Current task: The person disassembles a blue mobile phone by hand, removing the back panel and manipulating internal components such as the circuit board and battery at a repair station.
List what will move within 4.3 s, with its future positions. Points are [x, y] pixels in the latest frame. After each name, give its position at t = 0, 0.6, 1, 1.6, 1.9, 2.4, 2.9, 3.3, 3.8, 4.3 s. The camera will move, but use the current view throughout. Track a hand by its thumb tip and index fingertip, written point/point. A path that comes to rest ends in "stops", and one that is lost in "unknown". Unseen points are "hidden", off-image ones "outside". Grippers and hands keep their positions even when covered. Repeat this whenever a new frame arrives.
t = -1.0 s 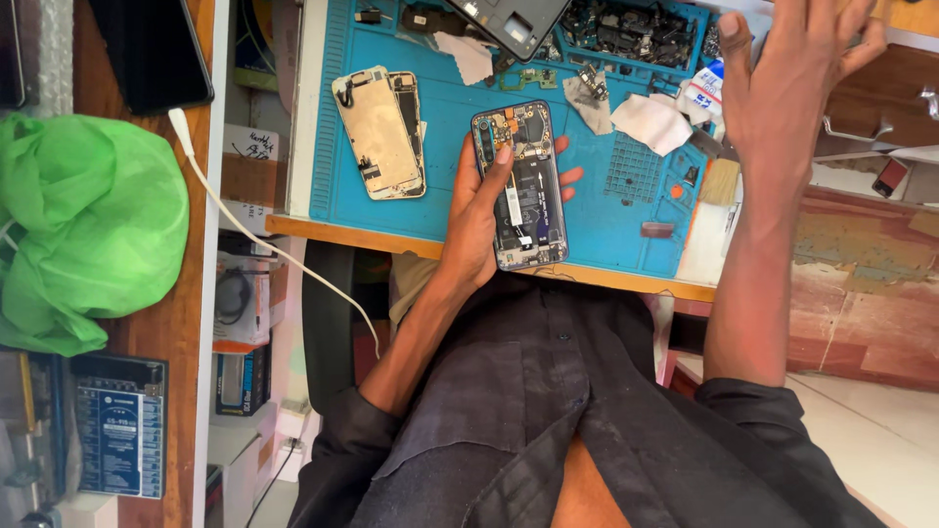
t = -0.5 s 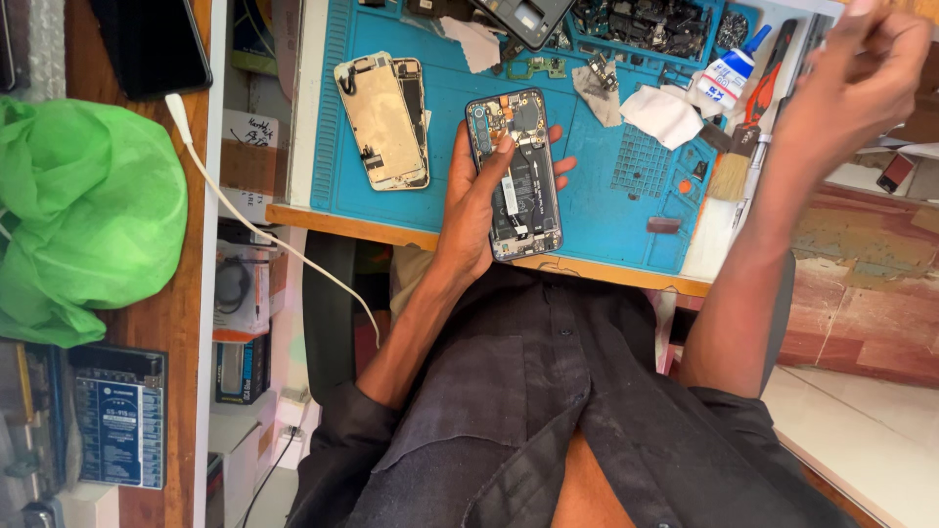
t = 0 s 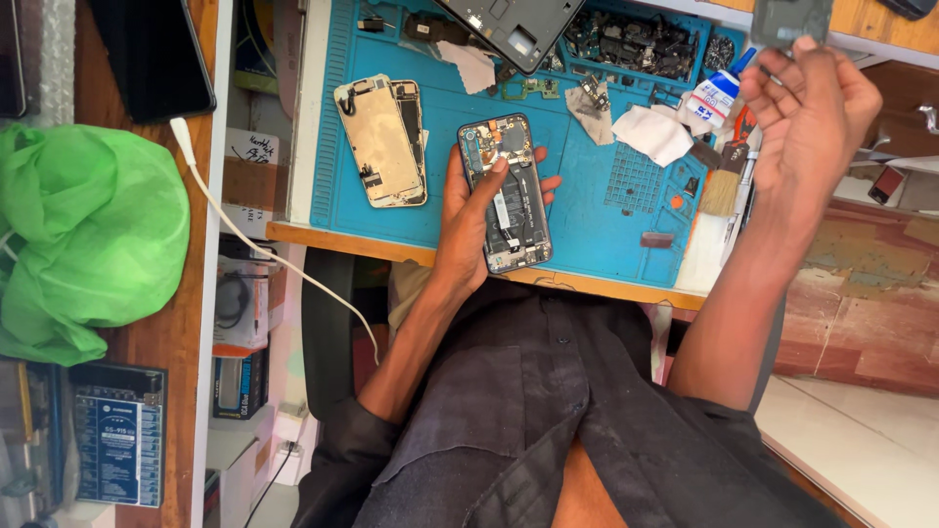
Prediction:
opened blue phone with exposed battery: [505, 194] [504, 180] [493, 180] [518, 237] [527, 241] [507, 229] [500, 224] [497, 205] [515, 191] [494, 159]
dark grey phone back panel: [791, 18] [769, 86] [667, 141] [530, 133] [520, 126] [544, 126] stops
small black speaker cover strip: hidden hidden hidden [535, 114] [529, 107] [535, 97] [539, 110] [536, 171] [633, 128] [560, 211]
left hand: [503, 160]/[503, 135] [493, 151]/[495, 114] [472, 153]/[486, 115] [516, 200]/[529, 176] [528, 208]/[540, 188] [502, 208]/[501, 170] [504, 220]/[456, 150] [511, 192]/[524, 183] [515, 188]/[467, 114] [497, 237]/[433, 117]
right hand: [811, 43]/[802, 51] [778, 151]/[780, 138] [712, 204]/[708, 183] [599, 148]/[584, 142] [588, 132]/[583, 111] [553, 115]/[554, 89] [566, 115]/[574, 106] [561, 173]/[565, 179] [614, 139]/[639, 125] [573, 203]/[577, 168]

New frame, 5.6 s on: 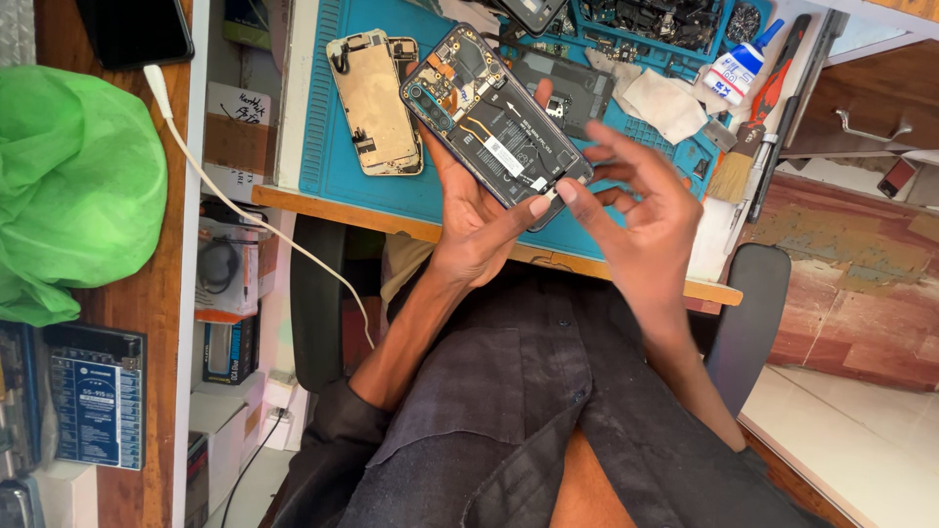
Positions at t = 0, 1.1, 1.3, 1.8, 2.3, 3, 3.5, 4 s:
opened blue phone with exposed battery: [496, 128] [513, 119] [534, 138] [659, 135] [697, 111] [674, 114] [629, 154] [625, 150]
small black speaker cover strip: [560, 198] [558, 195] [562, 216] [634, 207] [668, 181] [635, 187] [606, 218] [606, 213]
small green circuit board: hidden hidden hidden hidden hidden [539, 56] [537, 45] [555, 33]
left hand: [550, 199]/[427, 77] [548, 202]/[443, 92] [549, 219]/[477, 102] [540, 155]/[535, 51] [563, 158]/[573, 57] [548, 156]/[548, 80] [556, 122]/[548, 52] [548, 99]/[559, 49]
right hand: [566, 192]/[594, 132] [576, 190]/[569, 167] [580, 211]/[577, 204] [656, 200]/[649, 179] [700, 164]/[676, 151] [671, 178]/[654, 167] [627, 209]/[625, 201] [668, 184]/[683, 174]

